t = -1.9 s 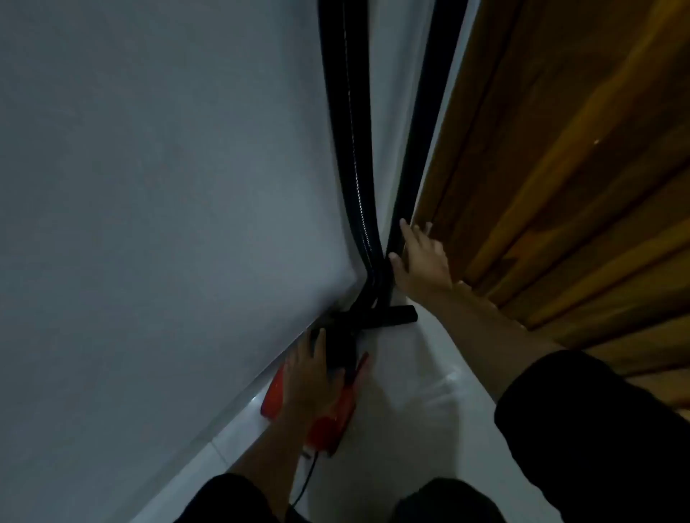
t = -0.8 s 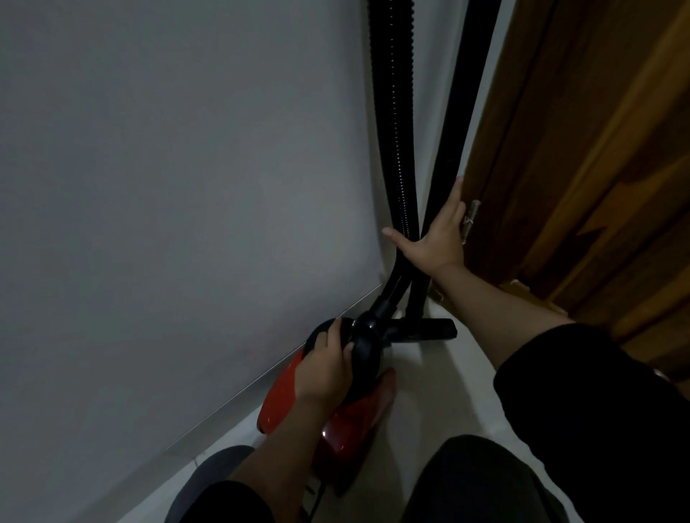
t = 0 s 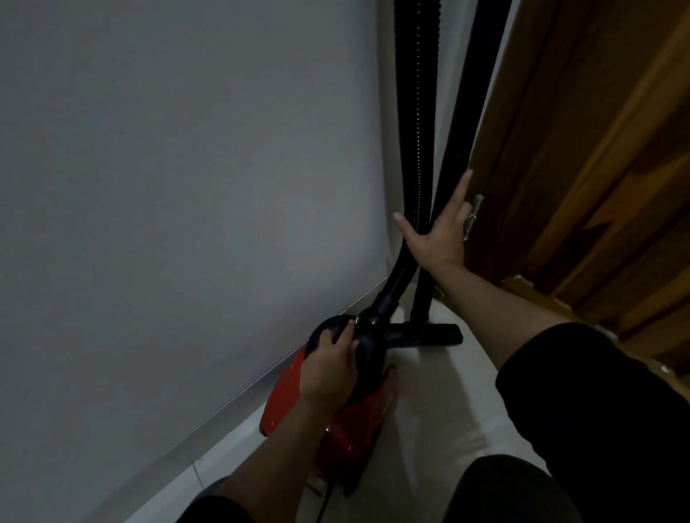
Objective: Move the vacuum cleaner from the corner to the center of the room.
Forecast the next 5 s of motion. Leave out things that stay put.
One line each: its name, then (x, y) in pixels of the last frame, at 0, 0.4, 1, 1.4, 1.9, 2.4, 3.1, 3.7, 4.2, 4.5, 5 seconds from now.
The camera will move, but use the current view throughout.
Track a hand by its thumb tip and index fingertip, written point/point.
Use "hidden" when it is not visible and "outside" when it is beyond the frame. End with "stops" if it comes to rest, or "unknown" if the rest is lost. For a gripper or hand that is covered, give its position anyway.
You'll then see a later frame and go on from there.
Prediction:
red and black vacuum cleaner canister: (332, 399) (302, 420) hidden hidden hidden hidden hidden hidden hidden hidden hidden
black vacuum wand with hose and floor nozzle: (452, 173) (480, 127) hidden hidden hidden hidden hidden hidden hidden hidden hidden
left hand: (353, 338)/(347, 315) (343, 336)/(337, 305) unknown
right hand: (396, 212)/(465, 176) (412, 162)/(502, 118) unknown

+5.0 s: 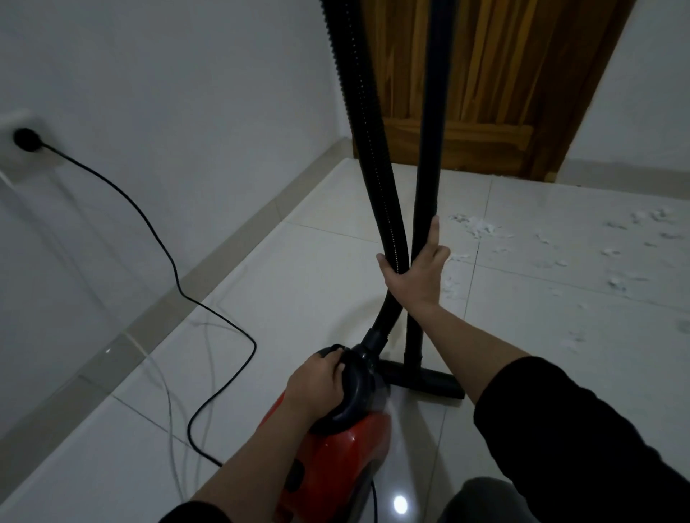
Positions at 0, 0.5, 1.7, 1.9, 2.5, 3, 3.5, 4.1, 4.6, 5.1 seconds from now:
red and black vacuum cleaner canister: (332, 431) (328, 446) stops
black vacuum wand with hose and floor nozzle: (426, 205) (420, 217) (419, 231) (418, 230) (418, 230) (418, 231) (412, 227) (413, 225) (408, 213) (410, 183)
left hand: (340, 360)/(343, 342) (336, 376)/(334, 354) (304, 488)/(299, 426) (302, 490)/(298, 430) (299, 483)/(278, 417) (293, 484)/(282, 417) (300, 481)/(282, 418) (331, 399)/(319, 368) (338, 353)/(322, 330) (359, 182)/(328, 136)
right hand: (379, 256)/(437, 216) (377, 259)/(432, 220) (377, 265)/(432, 229) (376, 265)/(433, 228) (377, 263)/(432, 230) (379, 261)/(433, 229) (372, 258)/(426, 227) (371, 264)/(424, 227) (369, 262)/(423, 212) (368, 239)/(425, 187)

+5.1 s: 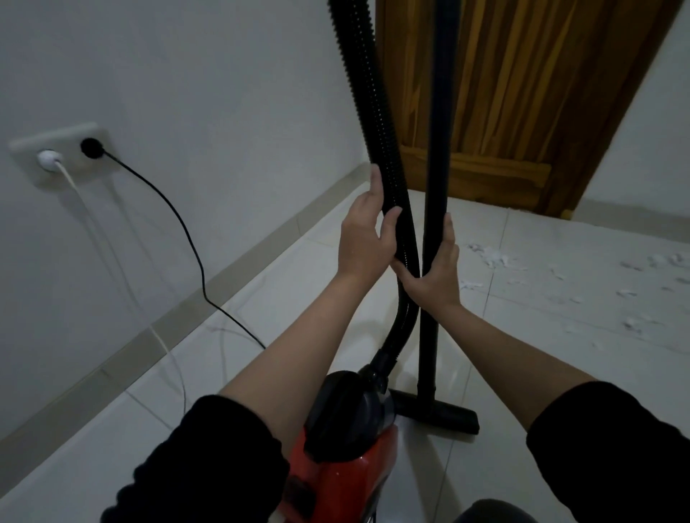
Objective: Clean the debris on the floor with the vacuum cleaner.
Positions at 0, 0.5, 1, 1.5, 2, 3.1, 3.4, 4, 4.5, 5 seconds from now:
black vacuum wand with hose and floor nozzle: (436, 210) (461, 98) outside hidden hidden hidden hidden outside outside outside
left hand: (391, 207)/(367, 164) (388, 60)/(328, 12) outside unknown
right hand: (392, 260)/(449, 216) (436, 130)/(480, 92) outside outside outside outside outside outside outside outside

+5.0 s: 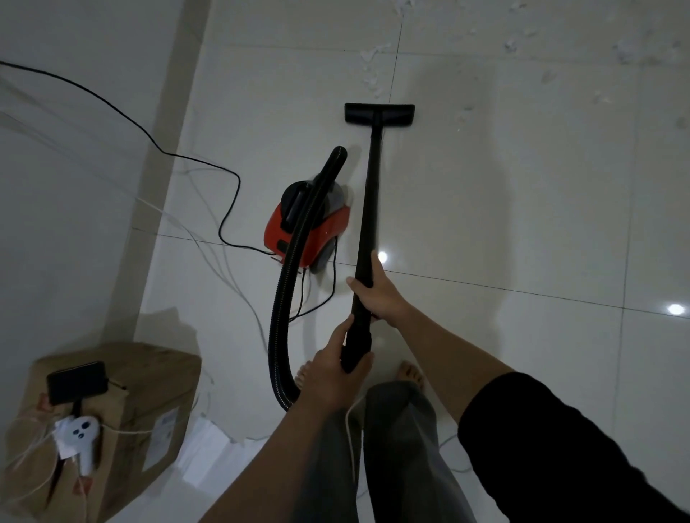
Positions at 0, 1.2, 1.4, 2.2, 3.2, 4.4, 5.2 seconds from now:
black vacuum wand with hose and floor nozzle: (369, 226) (347, 87) (352, 62) outside outside outside outside
left hand: (373, 352)/(355, 313) (344, 173)/(341, 153) (348, 142)/(344, 126) (376, 45)/(366, 49) outside outside (364, 27)/(351, 27)
right hand: (347, 276)/(373, 247) (333, 131)/(358, 114) (338, 106)/(363, 91) (362, 30)/(384, 18) outside outside (349, 5)/outside

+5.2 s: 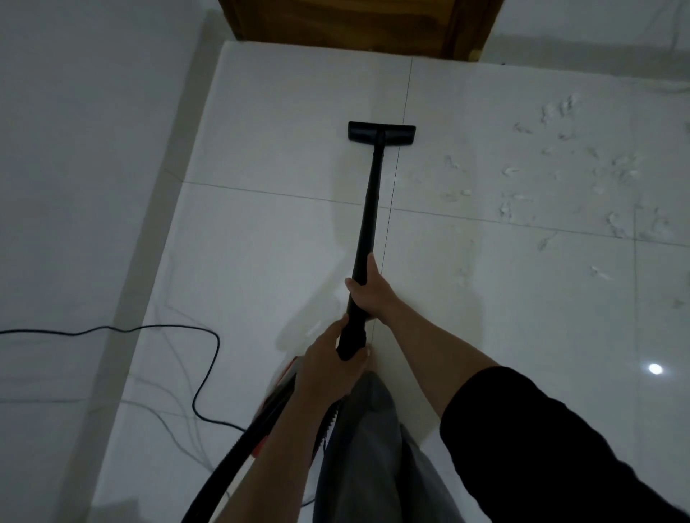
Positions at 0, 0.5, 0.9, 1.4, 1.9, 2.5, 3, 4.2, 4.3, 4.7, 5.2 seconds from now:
black vacuum wand with hose and floor nozzle: (367, 234) (356, 317) (328, 405) outside outside outside outside outside outside (487, 519) (506, 430)
left hand: (368, 344)/(350, 316) (356, 453)/(352, 420) outside/(320, 520) outside outside outside outside outside outside outside outside
right hand: (348, 277)/(373, 250) (337, 361)/(363, 325) (310, 441)/(342, 398) outside/(339, 500) outside outside outside outside outside outside/(483, 501) (483, 473)/(498, 428)

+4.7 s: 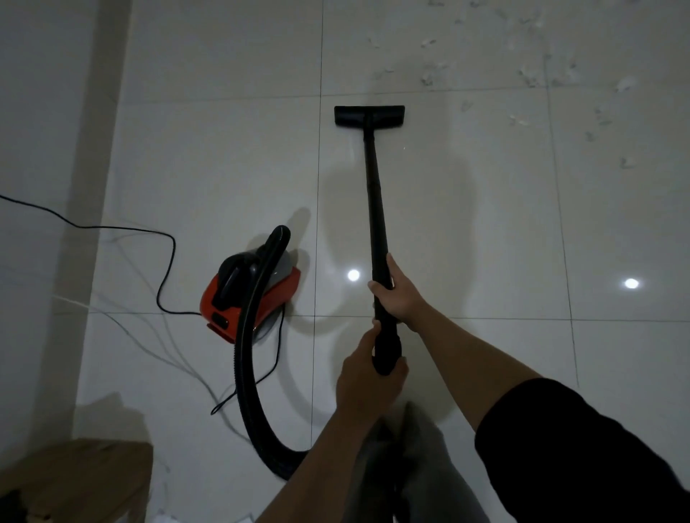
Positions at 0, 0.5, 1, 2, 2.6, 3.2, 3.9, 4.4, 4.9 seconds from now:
red and black vacuum cleaner canister: (248, 294) (248, 294) (248, 294) (251, 275) (258, 242) (248, 310) stops
black vacuum wand with hose and floor nozzle: (378, 237) (388, 167) (389, 107) outside outside outside outside outside (366, 53)
left hand: (402, 354)/(377, 319) (416, 263)/(396, 246) (422, 197)/(400, 182) (388, 56)/(372, 52) outside outside outside (403, 44)/(386, 40) (388, 129)/(374, 118)
right hand: (369, 280)/(389, 251) (379, 216)/(395, 191) (381, 159)/(397, 137) (363, 41)/(380, 28) outside outside outside (372, 33)/(387, 19) (359, 107)/(378, 88)

